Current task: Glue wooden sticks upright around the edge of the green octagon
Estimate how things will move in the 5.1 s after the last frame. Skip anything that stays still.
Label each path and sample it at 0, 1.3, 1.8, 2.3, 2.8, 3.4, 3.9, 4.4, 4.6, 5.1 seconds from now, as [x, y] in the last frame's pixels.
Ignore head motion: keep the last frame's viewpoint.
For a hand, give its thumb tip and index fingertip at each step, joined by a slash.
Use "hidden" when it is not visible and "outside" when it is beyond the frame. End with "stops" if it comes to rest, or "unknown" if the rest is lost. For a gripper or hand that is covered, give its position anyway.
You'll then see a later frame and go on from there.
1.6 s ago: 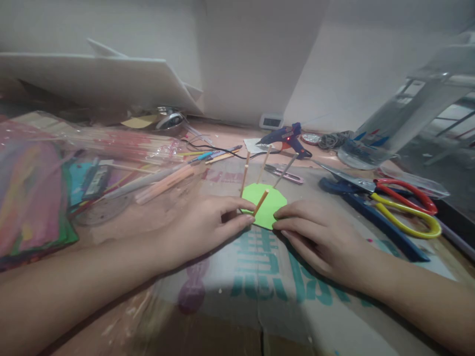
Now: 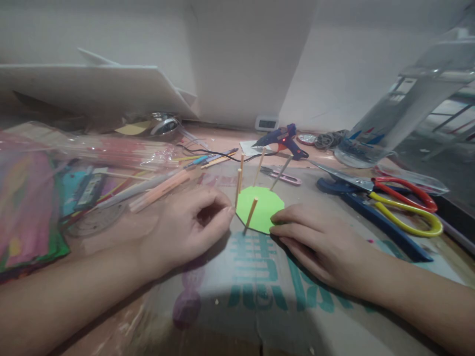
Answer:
left hand: [229, 208]/[227, 222] [239, 203]/[237, 195] [237, 200]/[236, 203] [235, 199]/[235, 201] [220, 199]/[227, 194] [242, 215]/[239, 214] [243, 215]/[239, 217] [222, 205]/[229, 207] [233, 203]/[237, 213] [241, 216]/[239, 216]

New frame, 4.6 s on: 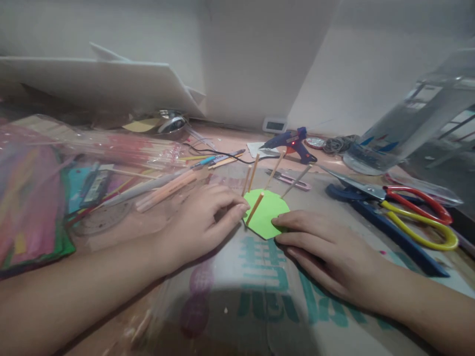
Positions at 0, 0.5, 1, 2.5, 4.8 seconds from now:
blue hot glue gun: [289, 138] [289, 138] [289, 138] [289, 138] [302, 113]
left hand: [243, 207]/[246, 217] [250, 221]/[248, 221] [249, 220]/[247, 221] [238, 209]/[244, 196] [246, 206]/[248, 194]
right hand: [292, 252]/[274, 243] [293, 252]/[276, 245] [291, 250]/[275, 245] [288, 249]/[274, 238] [305, 122]/[303, 122]

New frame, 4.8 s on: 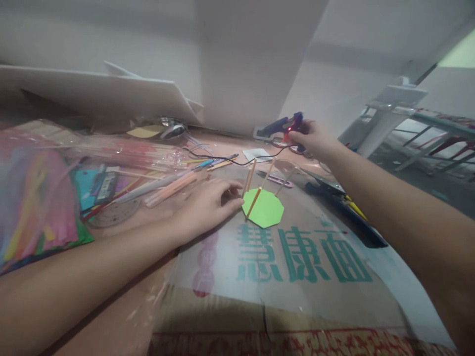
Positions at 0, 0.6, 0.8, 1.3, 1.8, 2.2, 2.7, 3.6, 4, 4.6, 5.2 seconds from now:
green octagon with upright wooden sticks: [263, 208] [247, 200] stops
blue hot glue gun: [284, 126] [352, 134] [348, 160] [307, 211] [300, 215] [297, 218] [292, 224] [288, 226] [288, 226] [291, 226] [293, 226]
left hand: [241, 200]/[242, 191] [229, 193]/[227, 197] [213, 190]/[215, 192] [229, 233]/[238, 226] [232, 234]/[238, 224] [232, 235]/[242, 223] [233, 235]/[242, 221] stops
right hand: [287, 132]/[286, 132] [324, 153]/[324, 154] [318, 173]/[320, 176] [295, 222]/[297, 215] [291, 229]/[296, 222] [286, 230]/[292, 224] [281, 236]/[289, 228] [280, 237]/[290, 229] [282, 236]/[291, 228] stops

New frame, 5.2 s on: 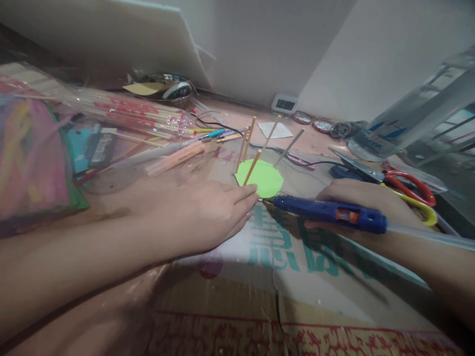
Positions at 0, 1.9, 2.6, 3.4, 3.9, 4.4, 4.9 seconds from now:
blue hot glue gun: [331, 214] [333, 212] [462, 90] [302, 120] [306, 118] stops
small pink thread snips: [301, 162] [301, 162] [301, 162] [301, 162] [301, 162] [303, 159] [291, 204]
right hand: [307, 222]/[318, 215] [309, 222]/[321, 213] [429, 106]/[379, 137] [296, 132]/[302, 134] [324, 150]/[319, 145] [305, 164]/[301, 167] [300, 211]/[292, 206]

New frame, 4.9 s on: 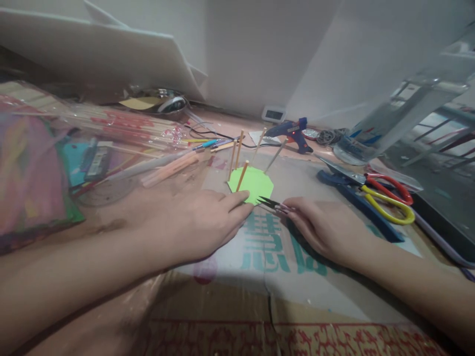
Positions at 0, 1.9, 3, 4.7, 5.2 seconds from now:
small pink thread snips: [279, 208] [328, 188] [304, 214] [363, 153] [325, 185]
left hand: [238, 221]/[246, 209] [239, 223]/[243, 217] [262, 258]/[259, 256] [215, 177]/[202, 186] [232, 213]/[231, 212]
right hand: [289, 215]/[282, 210] [330, 197]/[322, 194] [300, 211]/[289, 195] [336, 166]/[333, 154] [301, 182]/[292, 177]

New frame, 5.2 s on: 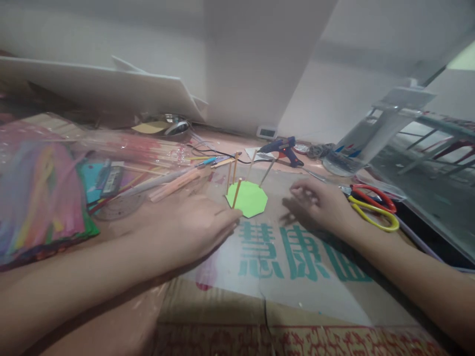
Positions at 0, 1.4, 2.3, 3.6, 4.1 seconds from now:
small pink thread snips: [312, 197] [287, 228] [297, 231] [287, 215] [309, 196]
left hand: [231, 224]/[229, 223] [237, 230]/[243, 218] stops
right hand: [291, 194]/[285, 190] [275, 214]/[282, 214] [276, 217]/[284, 225] [273, 212]/[269, 215] [277, 200]/[280, 216]

